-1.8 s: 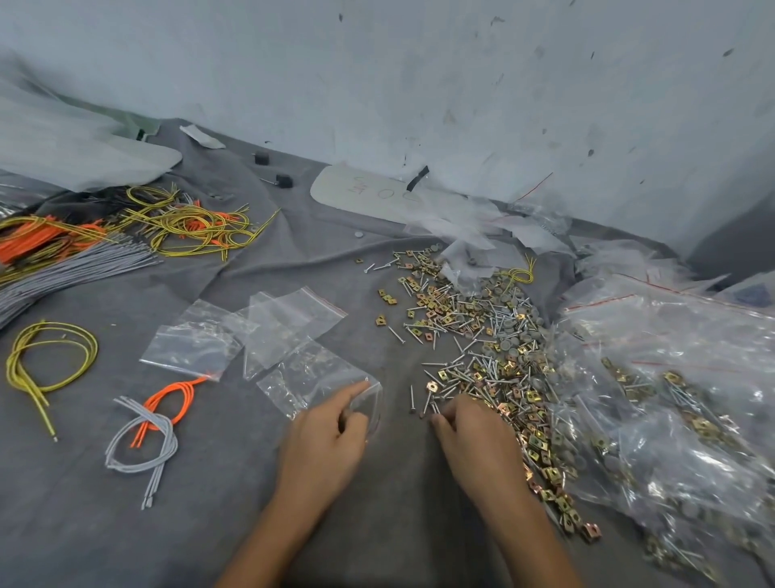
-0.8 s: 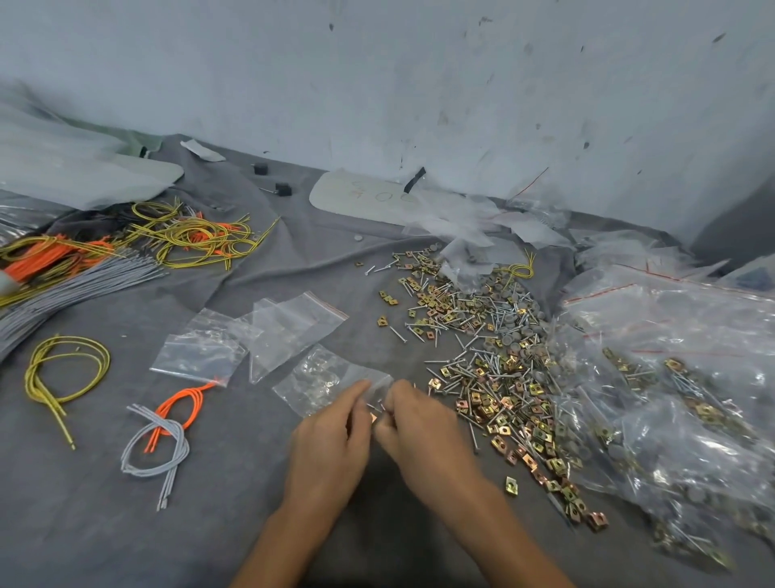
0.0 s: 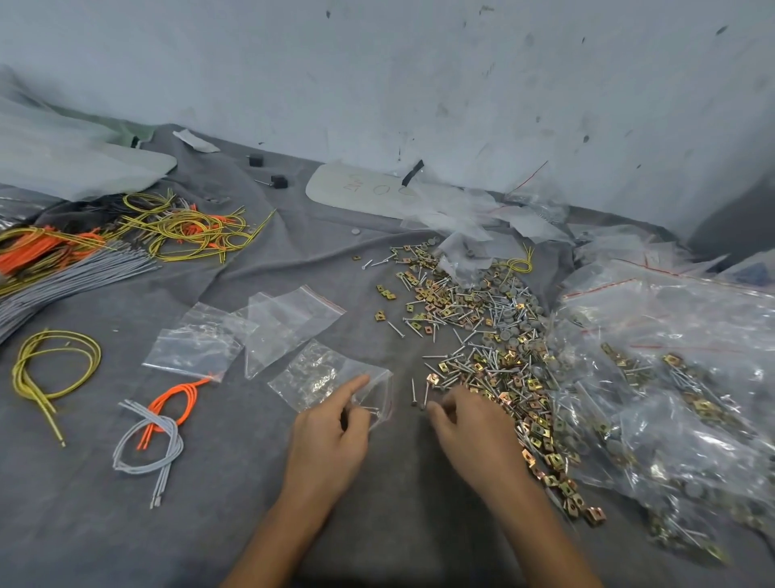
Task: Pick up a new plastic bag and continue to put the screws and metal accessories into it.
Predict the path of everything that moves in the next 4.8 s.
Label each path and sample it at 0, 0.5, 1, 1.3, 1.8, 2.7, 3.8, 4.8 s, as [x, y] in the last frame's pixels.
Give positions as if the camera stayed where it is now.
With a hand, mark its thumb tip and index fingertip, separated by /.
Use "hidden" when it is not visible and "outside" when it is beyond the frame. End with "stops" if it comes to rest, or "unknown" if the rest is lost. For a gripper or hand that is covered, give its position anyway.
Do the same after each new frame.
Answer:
right hand: [427, 400]/[438, 412] [433, 391]/[433, 390] [381, 407]/[385, 409] [369, 401]/[367, 380] [445, 376]/[439, 373] [433, 384]/[434, 381] [388, 426]/[372, 417] [403, 396]/[387, 389]

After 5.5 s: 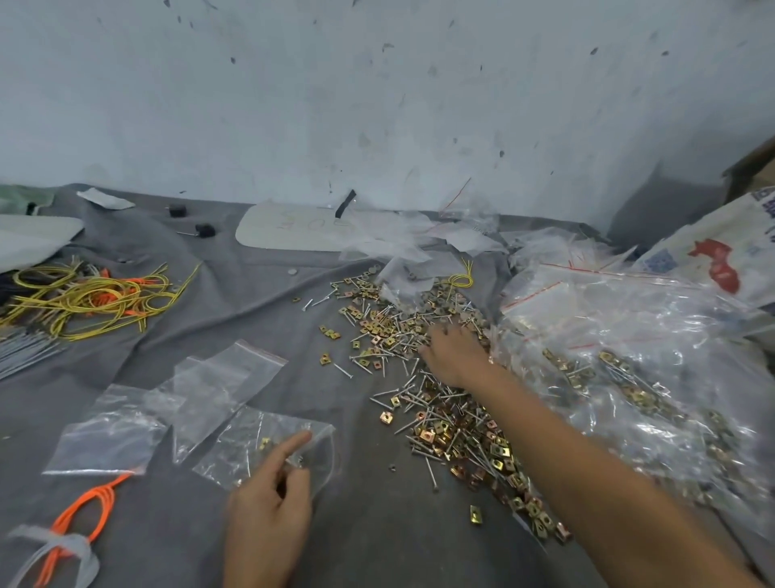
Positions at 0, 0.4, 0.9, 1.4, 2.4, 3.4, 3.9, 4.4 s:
left hand: [294, 471]/[316, 438] [296, 473]/[313, 427] [297, 473]/[317, 434] [296, 474]/[313, 431] [291, 472]/[304, 426] stops
right hand: [421, 345]/[433, 334] [372, 389]/[365, 365] [378, 397]/[378, 386] [358, 394]/[357, 391] [309, 458]/[298, 448] [335, 445]/[310, 438] [366, 406]/[370, 397] [378, 405]/[374, 400]

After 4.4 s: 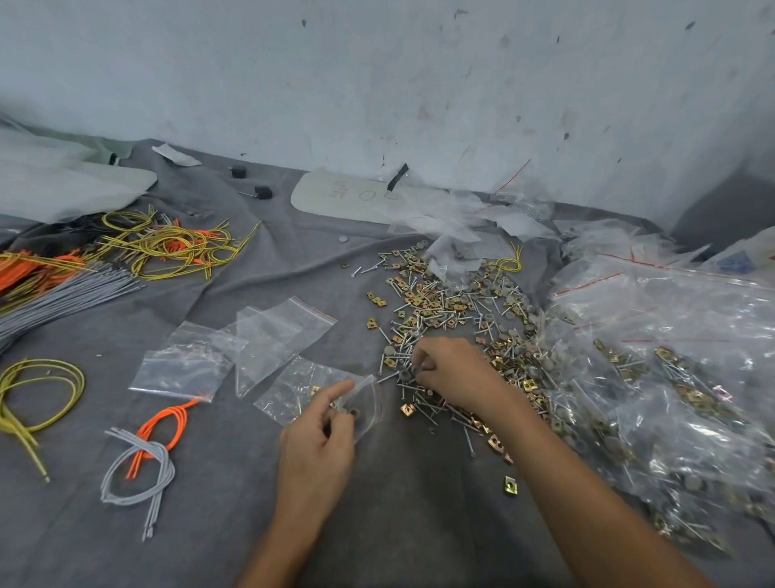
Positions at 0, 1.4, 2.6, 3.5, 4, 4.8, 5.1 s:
right hand: [421, 371]/[417, 367] [364, 405]/[360, 399] [412, 360]/[418, 362] [427, 343]/[428, 346] [421, 357]/[424, 360] [352, 418]/[349, 406] [354, 419]/[363, 407]

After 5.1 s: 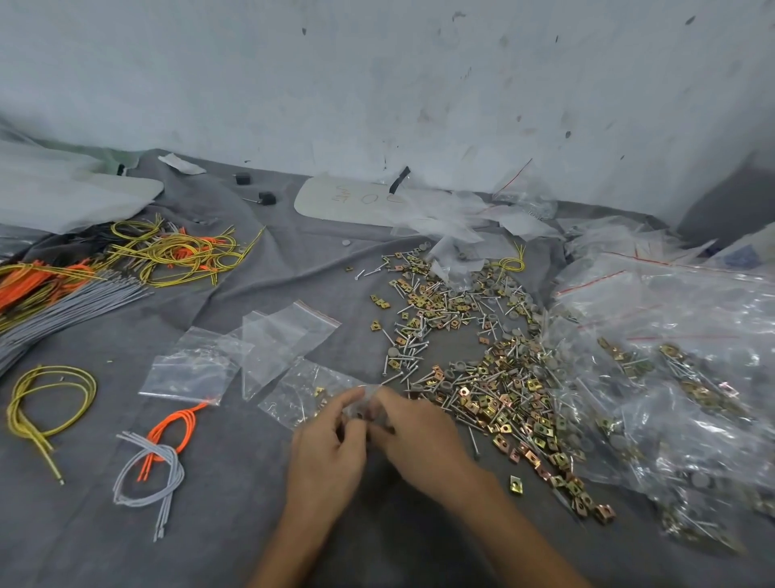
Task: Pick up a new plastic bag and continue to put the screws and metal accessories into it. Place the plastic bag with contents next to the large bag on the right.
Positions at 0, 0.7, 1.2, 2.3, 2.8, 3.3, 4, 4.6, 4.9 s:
clear zip bag with screws and fittings: [315, 395] [322, 398] [322, 400] [434, 485] [471, 541] [455, 515] outside hidden hidden
left hand: [353, 423]/[367, 388] [352, 419]/[365, 388] [353, 421]/[368, 394] [426, 452]/[419, 430] [471, 512]/[460, 485] [420, 471]/[408, 459] [343, 447]/[368, 452] [286, 400]/[289, 380] [273, 374]/[276, 374]
right hand: [360, 420]/[368, 409] [432, 405]/[434, 398] [390, 435]/[396, 438] [492, 406]/[476, 370] [479, 490]/[483, 489] [533, 472]/[550, 481] outside [691, 308]/[724, 283] [418, 424]/[414, 405]

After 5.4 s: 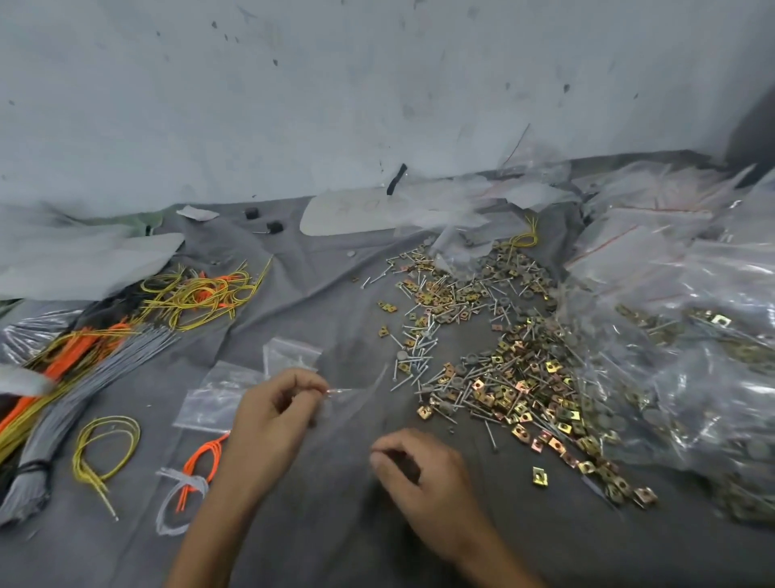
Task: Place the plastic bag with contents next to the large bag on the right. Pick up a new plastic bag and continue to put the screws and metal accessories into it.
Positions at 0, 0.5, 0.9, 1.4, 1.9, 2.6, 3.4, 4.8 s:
clear zip bag with red seal line: [339, 406] [340, 418] [306, 430] [309, 448] [331, 416] [362, 415] [348, 405] [334, 410]
left hand: [315, 397]/[329, 397] [319, 352]/[328, 352] [308, 360]/[302, 354] [358, 500]/[332, 495] [363, 460]/[362, 468] [364, 422]/[356, 418] [365, 418]/[379, 404] [359, 425]/[382, 409]
right hand: [370, 460]/[372, 437] [369, 466]/[368, 455] [402, 442]/[399, 435] [397, 429]/[406, 460] [387, 438]/[396, 451] [390, 446]/[411, 467] [519, 488]/[516, 478] [390, 424]/[388, 420]

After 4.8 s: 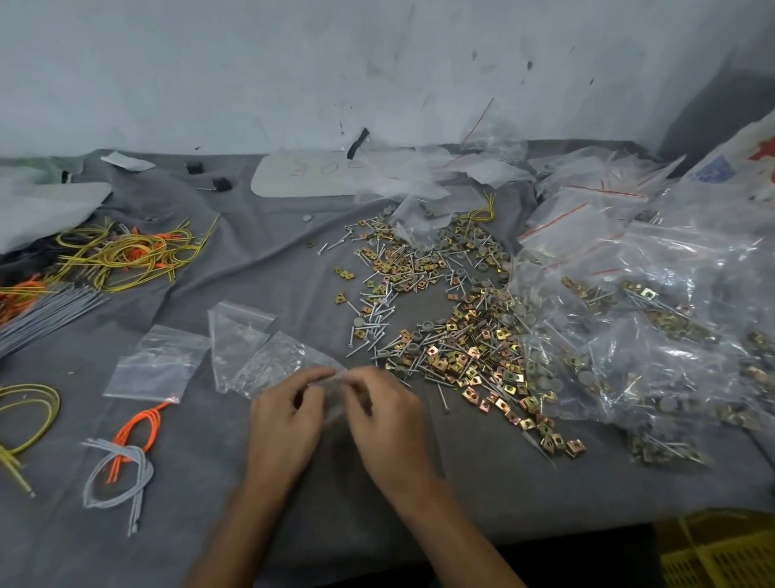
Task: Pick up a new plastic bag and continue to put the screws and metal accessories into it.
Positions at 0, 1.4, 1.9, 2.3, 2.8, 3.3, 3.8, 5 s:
left hand: [313, 389]/[337, 373] [331, 386]/[349, 371] [324, 391]/[350, 371] [320, 386]/[343, 370] [318, 386]/[340, 369] [328, 387]/[346, 367] stops
right hand: [345, 386]/[343, 384] [343, 394]/[343, 382] [341, 396]/[325, 387] [401, 374]/[395, 370] [394, 376]/[393, 371] [359, 405]/[347, 399] [414, 372]/[409, 357] [403, 360]/[409, 348]

